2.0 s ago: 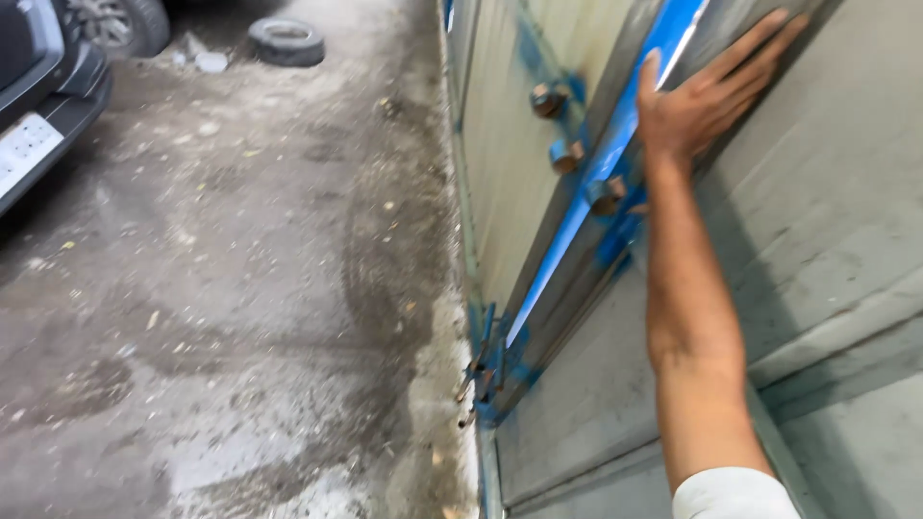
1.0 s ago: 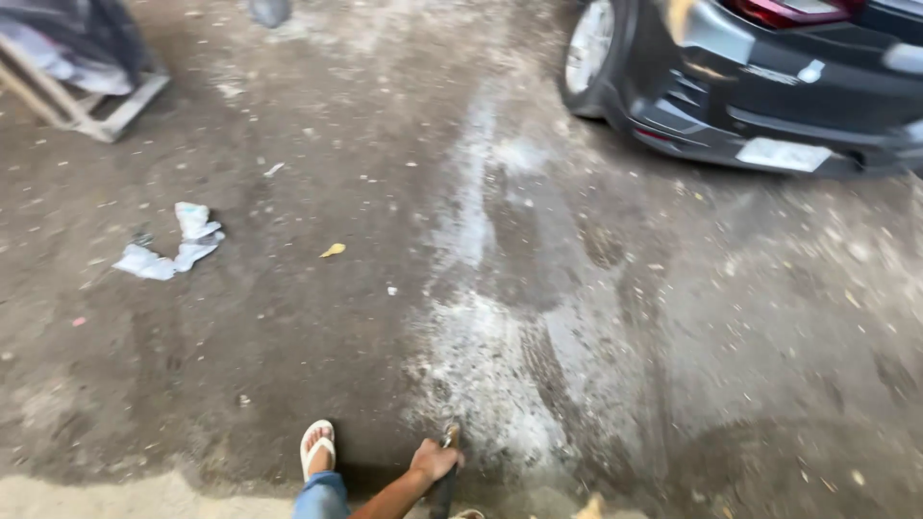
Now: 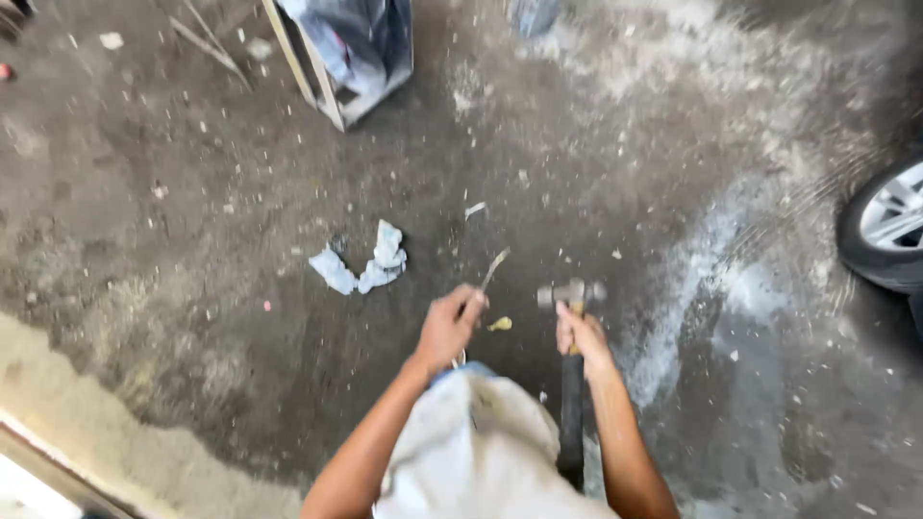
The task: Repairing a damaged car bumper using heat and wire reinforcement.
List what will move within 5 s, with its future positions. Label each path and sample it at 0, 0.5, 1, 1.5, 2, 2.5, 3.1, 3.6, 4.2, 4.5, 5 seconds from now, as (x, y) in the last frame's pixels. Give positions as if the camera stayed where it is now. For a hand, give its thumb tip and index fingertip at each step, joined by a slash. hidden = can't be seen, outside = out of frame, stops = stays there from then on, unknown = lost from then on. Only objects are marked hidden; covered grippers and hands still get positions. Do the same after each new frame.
ball-peen hammer with black-wrapped handle: (573, 368) (562, 88) (605, 9) outside outside outside outside outside stops
locking pliers gripping a wire: (473, 300) (499, 89) outside outside outside outside outside outside outside outside outside
left hand: (483, 305)/(485, 312) (510, 81)/(507, 84) outside outside outside outside outside outside outside outside outside
right hand: (558, 315)/(562, 322) (534, 55)/(539, 58) outside outside outside outside outside outside stops

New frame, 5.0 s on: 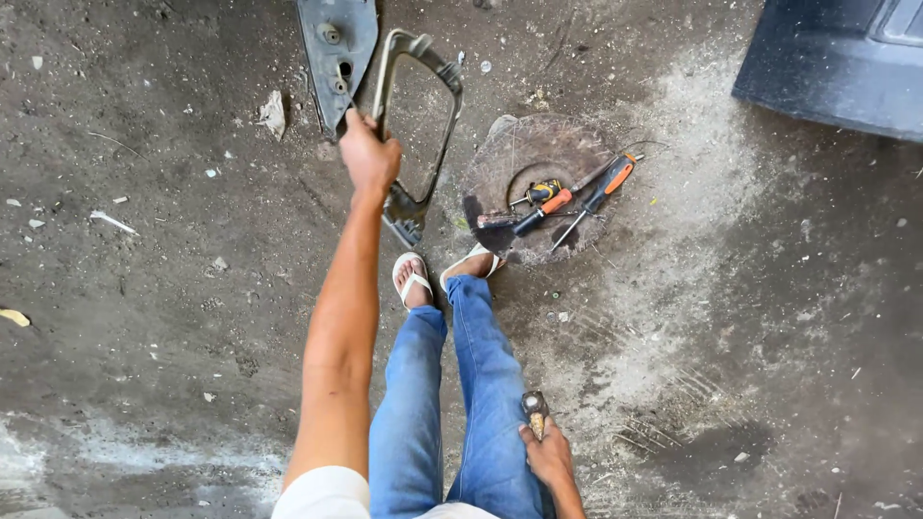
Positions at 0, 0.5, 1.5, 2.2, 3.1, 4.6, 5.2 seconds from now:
ball-peen hammer with black-wrapped handle: (538, 428) (532, 429) (528, 234) (492, 188) (495, 200) (478, 200) (466, 201)
locking pliers gripping a wire: (361, 130) (346, 224) (441, 188) (434, 187) (436, 196) (447, 174) (446, 177)
gray plastic fog light frame: (415, 130) (381, 116) stops
left hand: (383, 137)/(368, 126) (377, 222)/(356, 221) (452, 184)/(449, 175) (458, 181)/(458, 178) (460, 185)/(458, 189) (443, 182)/(448, 166) (430, 185)/(450, 167)
right hand: (522, 427)/(535, 427) (517, 428)/(529, 429) (527, 220)/(535, 224) (502, 188)/(519, 182) (501, 200)/(524, 192) (489, 203)/(509, 200) (489, 201)/(505, 191)

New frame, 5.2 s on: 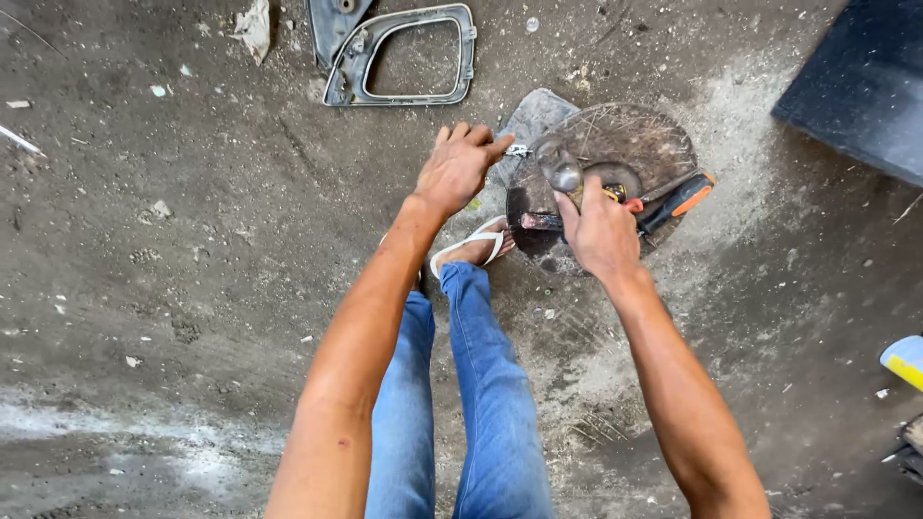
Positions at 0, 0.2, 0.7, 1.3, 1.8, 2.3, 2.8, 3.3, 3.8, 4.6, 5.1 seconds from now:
ball-peen hammer with black-wrapped handle: (580, 199) (589, 199) (630, 223) (620, 214) (626, 222) (569, 247) (561, 282) (561, 282) hidden hidden hidden
locking pliers gripping a wire: (505, 150) (506, 152) (504, 177) (503, 174) (470, 228) (444, 270) (376, 337) outside hidden hidden hidden
left hand: (483, 158)/(512, 138) (482, 159)/(513, 139) (475, 192)/(507, 162) (477, 190)/(508, 158) (465, 235)/(472, 230) (435, 278)/(452, 293) (382, 341)/(390, 346) outside unknown
right hand: (568, 194)/(588, 184) (573, 196)/(598, 193) (609, 212)/(623, 210) (595, 206)/(612, 201) (605, 197)/(641, 160) (572, 206)/(625, 173) (527, 325)/(545, 303) (304, 401)/(305, 389) unknown

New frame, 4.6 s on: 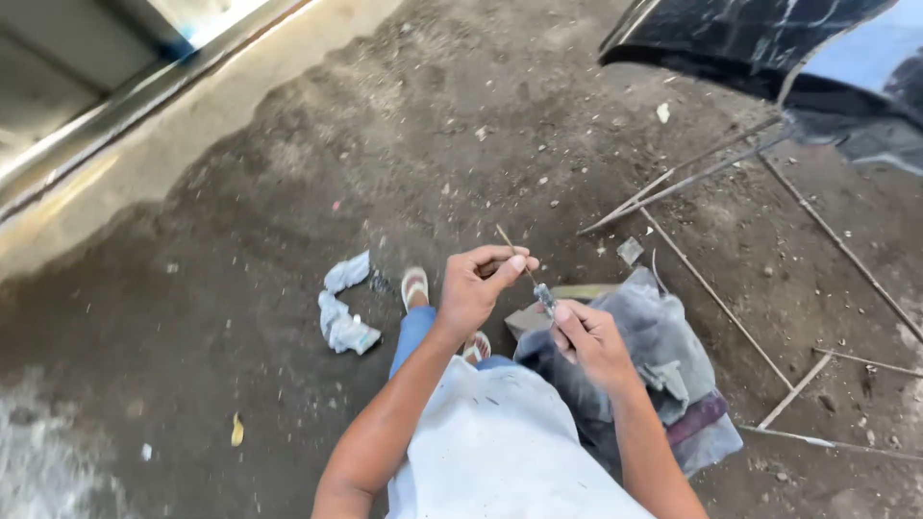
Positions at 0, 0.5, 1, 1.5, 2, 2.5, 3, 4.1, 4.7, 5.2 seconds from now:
locking pliers gripping a wire: (545, 298) (589, 144) (672, 153) (687, 133) (690, 117) (695, 112) (694, 111) (686, 115) (688, 125) (692, 116)
cracked black car bumper: (793, 61) (793, 61) (793, 61) (834, 66) (801, 49) (791, 49) (783, 54) (778, 48) stops
left hand: (518, 260)/(525, 253) (595, 66)/(601, 70) (697, 85)/(698, 95) (718, 49)/(726, 81) (727, 33)/(722, 73) (724, 34)/(718, 75) (724, 36)/(719, 65) (728, 27)/(723, 56) stops
right hand: (561, 309)/(538, 314) (598, 161)/(571, 166) (662, 154)/(676, 152) (683, 132)/(700, 136) (686, 118)/(703, 116) (689, 114)/(706, 109) (681, 117)/(704, 103) (692, 110)/(698, 108) (694, 122)/(698, 122) (689, 112)/(705, 113)

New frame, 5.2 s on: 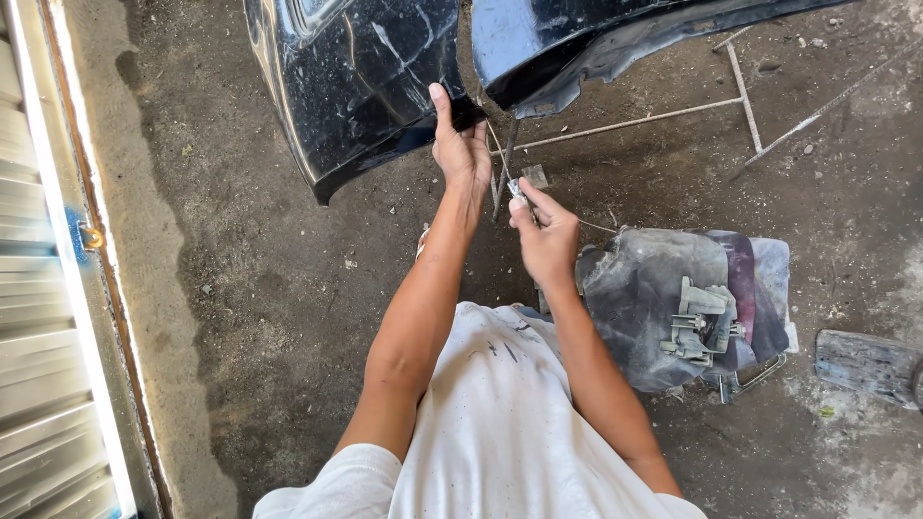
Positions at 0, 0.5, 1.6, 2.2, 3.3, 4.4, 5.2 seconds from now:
locking pliers gripping a wire: (521, 198) (524, 208) (528, 196) (513, 196) (515, 205) (504, 211) (515, 204)
right hand: (516, 203)/(523, 179) (527, 201)/(521, 183) (532, 196)/(523, 177) (508, 207)/(514, 182) (521, 204)/(518, 194) (507, 208)/(503, 199) (523, 195)/(503, 193)

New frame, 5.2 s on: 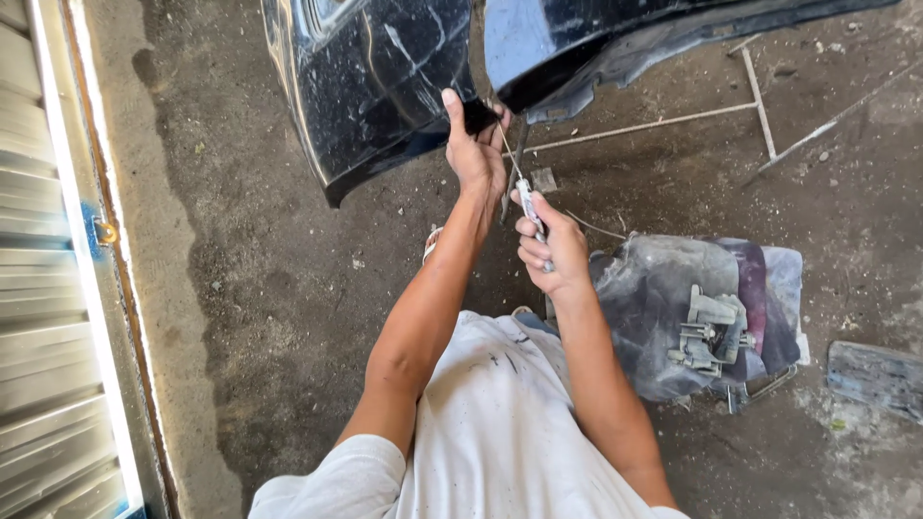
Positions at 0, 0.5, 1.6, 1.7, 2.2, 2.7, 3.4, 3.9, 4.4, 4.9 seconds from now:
cracked black car bumper: (505, 50) (494, 49) (507, 47) (507, 49) (502, 46) (509, 33) (518, 27) (515, 22) (520, 16) (517, 24)
right hand: (538, 197)/(518, 195) (536, 201)/(543, 178) (532, 199)/(530, 179) (535, 199)/(531, 180) (528, 199)/(535, 181) (540, 206)/(548, 184) (541, 196)/(529, 188) (532, 191)/(534, 177) (534, 210)/(544, 187) (535, 190)/(527, 170)

